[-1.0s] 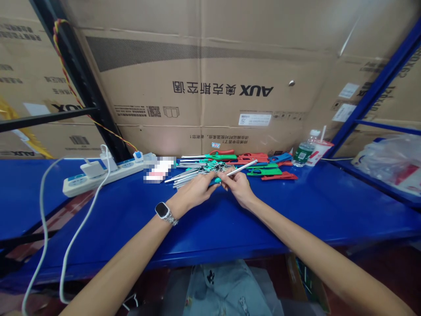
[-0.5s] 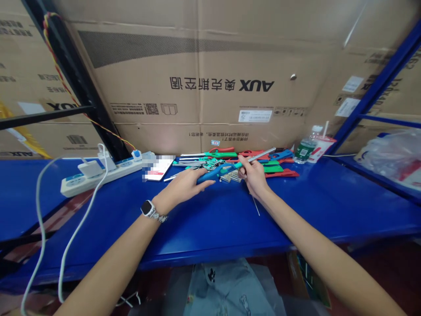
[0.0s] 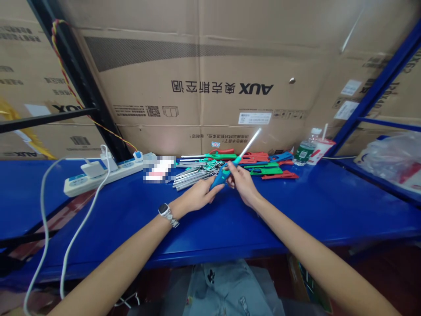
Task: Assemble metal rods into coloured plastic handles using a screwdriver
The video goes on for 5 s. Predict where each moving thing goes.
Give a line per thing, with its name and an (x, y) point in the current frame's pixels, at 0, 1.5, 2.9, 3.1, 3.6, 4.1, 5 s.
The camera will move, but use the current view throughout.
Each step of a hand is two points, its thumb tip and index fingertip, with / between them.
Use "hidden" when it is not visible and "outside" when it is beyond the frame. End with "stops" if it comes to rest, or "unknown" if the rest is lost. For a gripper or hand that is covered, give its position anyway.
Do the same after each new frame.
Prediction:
blue plastic handle with metal rod: (225, 173) (222, 195) (198, 200) (198, 200) (198, 200) (213, 192) (210, 193)
black and yellow screwdriver: hidden (246, 186) (215, 165) (225, 162) (229, 161) (240, 157) (228, 162)
left hand: (223, 185)/(218, 191) (234, 202)/(231, 193) (198, 175)/(198, 180) (200, 181)/(203, 179) (207, 184)/(206, 187) (226, 198)/(220, 187) (218, 198)/(211, 193)
right hand: (226, 161)/(228, 173) (241, 186)/(244, 177) (203, 166)/(209, 167) (213, 160)/(217, 163) (215, 162)/(220, 164) (227, 158)/(233, 160) (216, 165)/(222, 164)

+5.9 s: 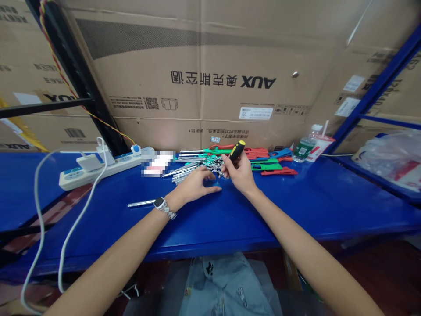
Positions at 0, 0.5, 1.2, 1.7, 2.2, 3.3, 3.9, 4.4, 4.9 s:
black and yellow screwdriver: (235, 154) (238, 154) (233, 155) (227, 156) (225, 158) (224, 156) stops
left hand: (220, 190)/(216, 182) (219, 184)/(217, 186) (221, 194)/(217, 182) (219, 193)/(217, 185) (219, 193)/(217, 185) (228, 149)/(231, 148) (235, 149)/(237, 149) (234, 146)/(233, 150) (233, 146)/(233, 151)
right hand: (222, 156)/(228, 158) (223, 155)/(229, 158) (219, 160)/(227, 160) (215, 162)/(222, 162) (213, 164)/(222, 164) (214, 166)/(215, 163) (214, 168)/(217, 167) (213, 167)/(218, 164) (213, 166)/(220, 167)

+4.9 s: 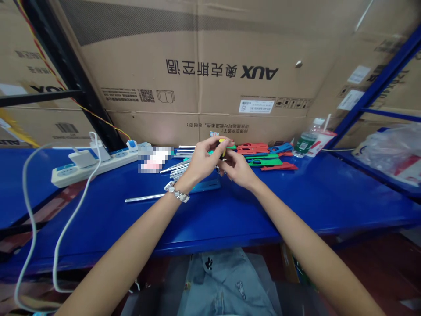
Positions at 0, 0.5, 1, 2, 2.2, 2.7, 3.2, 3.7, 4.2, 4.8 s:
blue plastic handle with metal rod: (202, 186) (202, 186) (202, 186) (208, 183) (208, 185) (209, 184) (211, 184) (209, 184) (213, 184) (215, 184)
left hand: (233, 140)/(232, 146) (235, 142)/(234, 145) (234, 140)/(234, 145) (212, 182)/(211, 177) (218, 190)/(216, 183) (218, 189)/(216, 182) (218, 189)/(217, 182) stops
right hand: (212, 162)/(219, 163) (212, 162)/(221, 163) (214, 163)/(217, 162) (211, 164)/(218, 160) (211, 160)/(216, 156) (211, 158)/(221, 157) (209, 160)/(223, 157) (209, 160)/(222, 157) (206, 164)/(224, 162) (217, 160)/(232, 162)

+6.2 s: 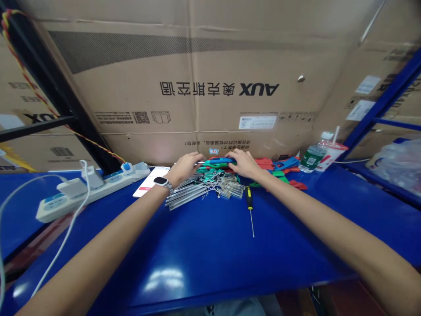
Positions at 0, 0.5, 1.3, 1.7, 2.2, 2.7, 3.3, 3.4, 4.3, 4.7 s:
red plastic handle half: hidden hidden (245, 170) (254, 160) (240, 187) (220, 216) stops
red plastic handle half: hidden hidden hidden hidden hidden hidden (267, 162) (266, 160) (214, 228) (210, 233)
left hand: (200, 163)/(205, 164) (198, 166)/(201, 165) (238, 172)/(239, 169) (246, 162)/(246, 158) (233, 196)/(232, 184) (229, 200)/(227, 195) (248, 169)/(250, 163) (249, 163)/(250, 162) (197, 196)/(197, 200) (195, 195)/(194, 193)
right hand: (230, 164)/(225, 160) (231, 167)/(229, 158) (252, 174)/(252, 170) (262, 158)/(258, 159) (251, 184)/(248, 185) (255, 183)/(252, 183) (261, 168)/(255, 160) (259, 164)/(255, 160) (224, 208)/(219, 202) (225, 189)/(222, 187)

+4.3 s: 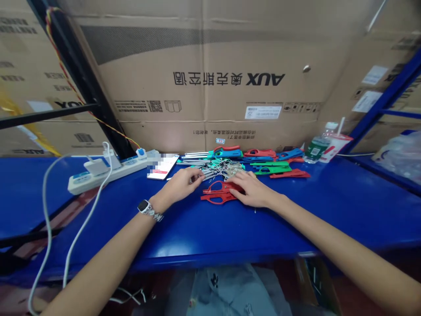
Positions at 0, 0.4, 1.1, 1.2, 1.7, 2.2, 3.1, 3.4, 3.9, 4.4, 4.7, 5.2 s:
red plastic handle half: (220, 197) (220, 197) (220, 197) (220, 197) (220, 197) (220, 197) (224, 198) (229, 199) (225, 197) (227, 197) (224, 197) (224, 197)
metal rod with white wires: hidden hidden hidden hidden (196, 164) (195, 177) (171, 192) (170, 192) (171, 191) (169, 191) stops
left hand: (204, 177)/(204, 182) (202, 178)/(201, 176) (202, 165)/(205, 163) (204, 166)/(207, 162) (207, 161)/(208, 163) (206, 178)/(204, 182) (211, 206)/(219, 197) (221, 198)/(221, 193) (224, 191)/(223, 184) (226, 199)/(227, 188) (223, 207)/(221, 195) (222, 206)/(222, 194)
right hand: (229, 189)/(224, 185) (230, 174)/(227, 172) (225, 170)/(226, 172) (227, 168)/(225, 169) (220, 183)/(220, 168) (231, 173)/(232, 173) (232, 197)/(217, 186) (237, 196)/(228, 187) (228, 189)/(226, 187) (231, 192)/(232, 191) (230, 197)/(229, 194) (231, 194)/(226, 194)

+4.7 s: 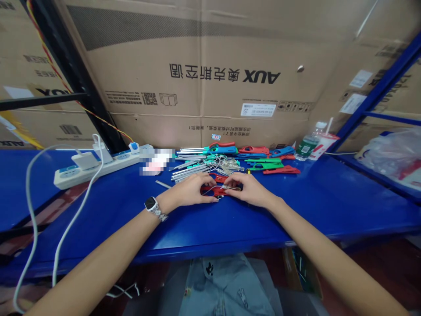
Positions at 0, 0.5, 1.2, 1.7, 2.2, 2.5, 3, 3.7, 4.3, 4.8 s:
left hand: (219, 201)/(217, 189) (218, 199)/(217, 189) (221, 192)/(219, 187) (219, 202)/(219, 187) (218, 199)/(218, 187) (215, 200)/(215, 191) (217, 188)/(213, 191) (215, 184)/(216, 188) (215, 190)/(218, 186) (216, 185)/(220, 187)

